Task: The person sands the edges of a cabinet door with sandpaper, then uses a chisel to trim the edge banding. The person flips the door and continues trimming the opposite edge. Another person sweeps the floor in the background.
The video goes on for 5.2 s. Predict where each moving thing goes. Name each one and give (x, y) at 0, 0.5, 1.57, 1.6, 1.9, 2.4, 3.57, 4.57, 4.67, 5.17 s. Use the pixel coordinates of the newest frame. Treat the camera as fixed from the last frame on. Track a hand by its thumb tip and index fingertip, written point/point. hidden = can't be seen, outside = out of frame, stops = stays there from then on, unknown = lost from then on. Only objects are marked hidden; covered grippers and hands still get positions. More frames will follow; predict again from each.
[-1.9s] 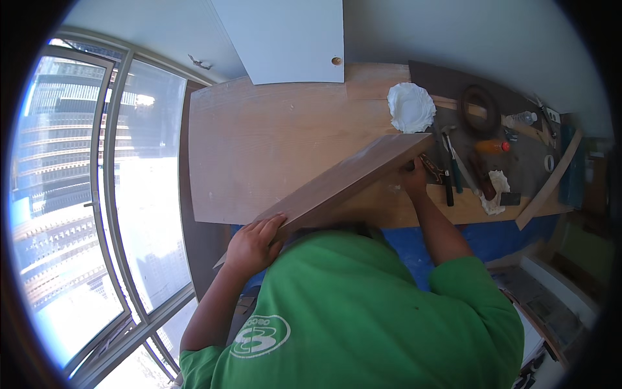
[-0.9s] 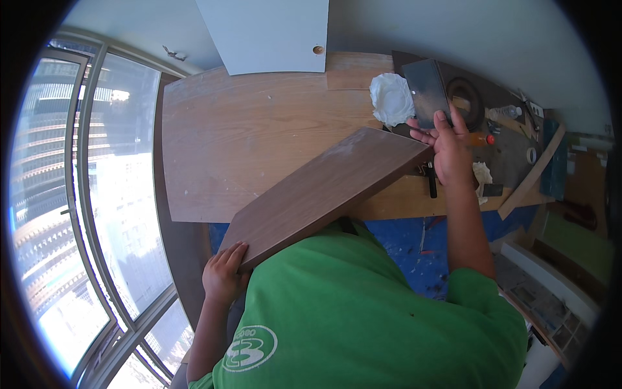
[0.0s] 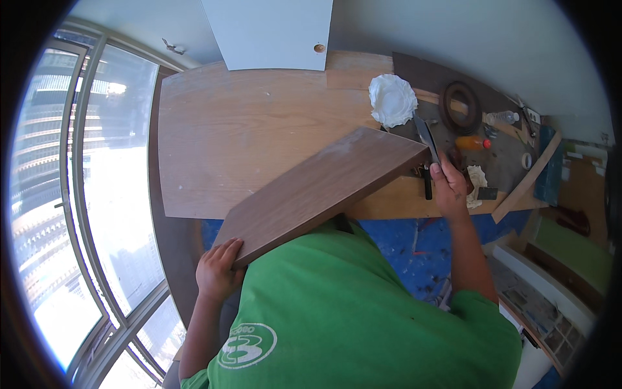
dark brown wood-grain cabinet door: (318, 190) (305, 197) (307, 201) (307, 200) (309, 198) (295, 194) (268, 183) (227, 126) (224, 105) (237, 82)
folded dark gray sandpaper: (427, 138) (422, 92) (429, 93) (429, 93) (435, 97) (444, 109) (394, 124) (378, 155) (373, 157) (366, 143)
left hand: (240, 265)/(239, 242) (244, 270)/(233, 248) (238, 207)/(243, 211) (239, 205)/(244, 210) (240, 200)/(246, 204) (213, 187)/(222, 190) (183, 230)/(195, 228) (133, 134)/(140, 115) (132, 106)/(142, 86) (143, 74)/(142, 62)
right hand: (437, 163)/(434, 147) (431, 115)/(426, 104) (434, 106)/(438, 99) (434, 106)/(439, 98) (440, 106)/(445, 102) (447, 119)/(448, 116) (399, 133)/(394, 130) (382, 159)/(378, 161) (377, 160)/(373, 162) (375, 142)/(375, 135)

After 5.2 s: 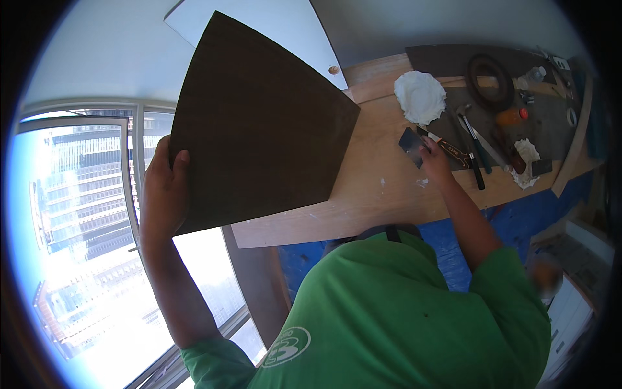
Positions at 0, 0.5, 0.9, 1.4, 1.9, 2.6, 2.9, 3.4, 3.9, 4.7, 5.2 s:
dark brown wood-grain cabinet door: (264, 131) (254, 150) (241, 182) (242, 191) (244, 191) (244, 190) (240, 191) (231, 206) (230, 215) (235, 228) (255, 237)
folded dark gray sandpaper: (413, 147) (379, 69) (263, 100) (259, 118) (261, 117) (255, 116) (237, 117) (183, 123) (128, 131) (131, 143) (169, 180)
left hand: (181, 147)/(178, 135) (166, 188)/(162, 198) (165, 233)/(162, 229) (167, 243)/(162, 234) (167, 242)/(164, 236) (169, 242)/(167, 239) (171, 243)/(170, 241) (180, 237)/(175, 240) (188, 231)/(179, 236) (197, 241)/(183, 245) (213, 242)/(191, 242)
right hand: (420, 143)/(419, 136) (376, 92)/(373, 80) (294, 140)/(279, 116) (289, 150)/(279, 134) (282, 151)/(285, 135) (284, 151)/(283, 136) (268, 151)/(267, 137) (221, 154)/(222, 140) (163, 161)/(171, 146) (162, 177)/(168, 158) (213, 191)/(221, 190)

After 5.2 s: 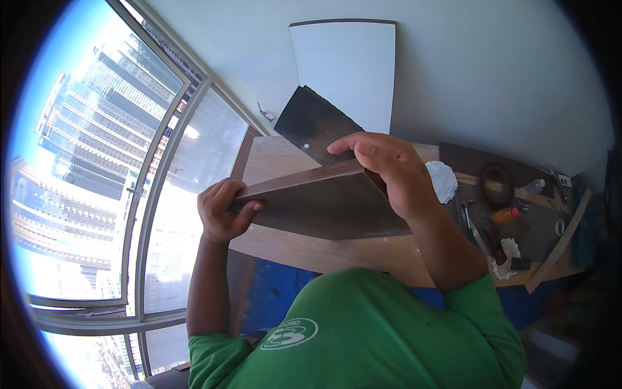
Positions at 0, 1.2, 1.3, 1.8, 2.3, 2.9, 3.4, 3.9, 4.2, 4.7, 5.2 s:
dark brown wood-grain cabinet door: (323, 202) (392, 267) (387, 268) (385, 261) (397, 235) (392, 234) (395, 241) (424, 277) (419, 294) (397, 283) (391, 292)
folded dark gray sandpaper: (316, 124) (503, 261) (490, 267) (439, 307) (491, 275) (452, 283) (448, 274) (442, 275) (440, 277) (449, 273) (490, 274)
left hand: (267, 202)/(241, 194) (379, 234)/(343, 221) (380, 236)/(343, 221) (381, 229)/(346, 202) (374, 211)/(351, 188) (364, 209)/(339, 188) (357, 225)/(345, 204) (397, 266)/(441, 243) (449, 273)/(485, 255) (450, 268)/(471, 223) (457, 273)/(490, 206)
right hand: (355, 142)/(334, 153) (502, 278)/(504, 267) (489, 283)/(495, 276) (450, 314)/(453, 309) (487, 292)/(485, 291) (469, 281)/(466, 284) (448, 281)/(448, 286) (444, 281)/(450, 277) (438, 287)/(445, 282) (447, 277)/(446, 274) (482, 293)/(493, 260)

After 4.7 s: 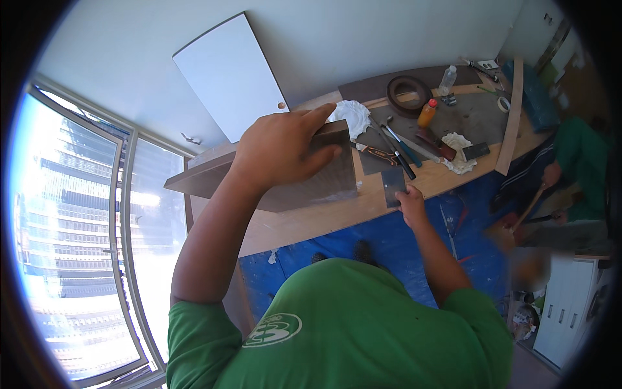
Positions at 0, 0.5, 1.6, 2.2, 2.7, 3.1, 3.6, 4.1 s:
dark brown wood-grain cabinet door: (287, 187) (282, 194) (288, 203) (295, 191) (297, 192) (298, 189) (299, 185) (293, 164)
folded dark gray sandpaper: (395, 187) (361, 125) (374, 121) (363, 147) (369, 146) (371, 149) (351, 125) (338, 101)
left hand: (331, 150)/(328, 103) (339, 150)/(316, 73) (345, 159)/(316, 86) (338, 175)/(309, 93) (338, 180)/(310, 92) (340, 180)/(305, 94) (333, 176)/(304, 90) (333, 162)/(301, 77)
right hand: (394, 191)/(393, 190) (365, 146)/(356, 113) (388, 145)/(360, 107) (374, 157)/(352, 122) (381, 159)/(357, 122) (381, 162)/(355, 124) (376, 152)/(350, 117) (365, 133)/(349, 100)

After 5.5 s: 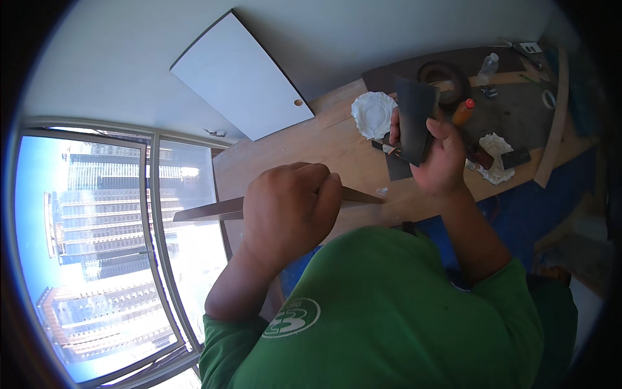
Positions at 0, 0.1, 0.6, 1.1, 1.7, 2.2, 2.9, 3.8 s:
dark brown wood-grain cabinet door: (287, 202) (287, 201) (295, 197) (280, 199) (274, 201) (275, 197) (278, 194) (269, 206)
folded dark gray sandpaper: (415, 119) (419, 115) (404, 122) (351, 139) (351, 176) (386, 145) (351, 158) (334, 147)
left hand: (331, 180)/(320, 189) (327, 172)/(318, 186) (320, 140)/(315, 165) (329, 189)/(290, 179) (336, 185)/(300, 176) (337, 181)/(296, 178) (335, 182)/(294, 177) (322, 188)/(307, 173)
right hand: (433, 118)/(405, 98) (438, 107)/(410, 96) (421, 102)/(390, 106) (355, 141)/(351, 148) (350, 175)/(327, 139) (387, 162)/(366, 122) (361, 182)/(341, 139) (349, 170)/(325, 141)

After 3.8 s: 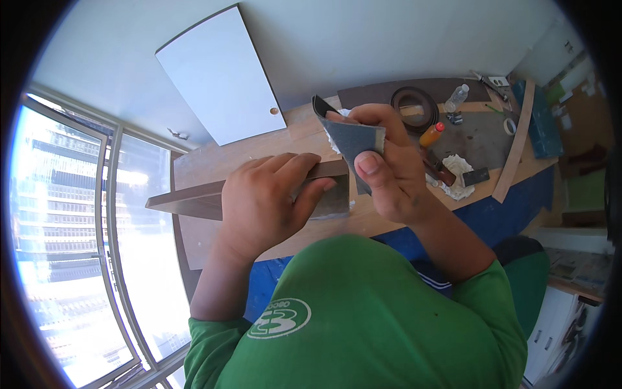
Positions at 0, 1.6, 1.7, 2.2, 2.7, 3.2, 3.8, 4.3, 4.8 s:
dark brown wood-grain cabinet door: (270, 196) (307, 205) (314, 200) (318, 200) (312, 197) (318, 202) (309, 201) (297, 201) (302, 204)
folded dark gray sandpaper: (352, 139) (382, 167) (385, 164) (389, 163) (395, 162) (391, 160) (358, 144) (332, 155) (355, 154)
left hand: (328, 180)/(314, 164) (323, 197)/(313, 172) (330, 195)/(322, 168) (324, 156)/(325, 141) (318, 143)/(315, 126) (334, 168)/(331, 156) (311, 186)/(308, 178) (313, 196)/(305, 189) (316, 194)/(304, 187)
right hand: (368, 160)/(339, 135) (386, 185)/(373, 160) (390, 183)/(375, 160) (396, 179)/(378, 164) (402, 176)/(383, 166) (399, 175)/(382, 174) (376, 157)/(361, 165) (352, 160)/(351, 172) (362, 176)/(348, 179)

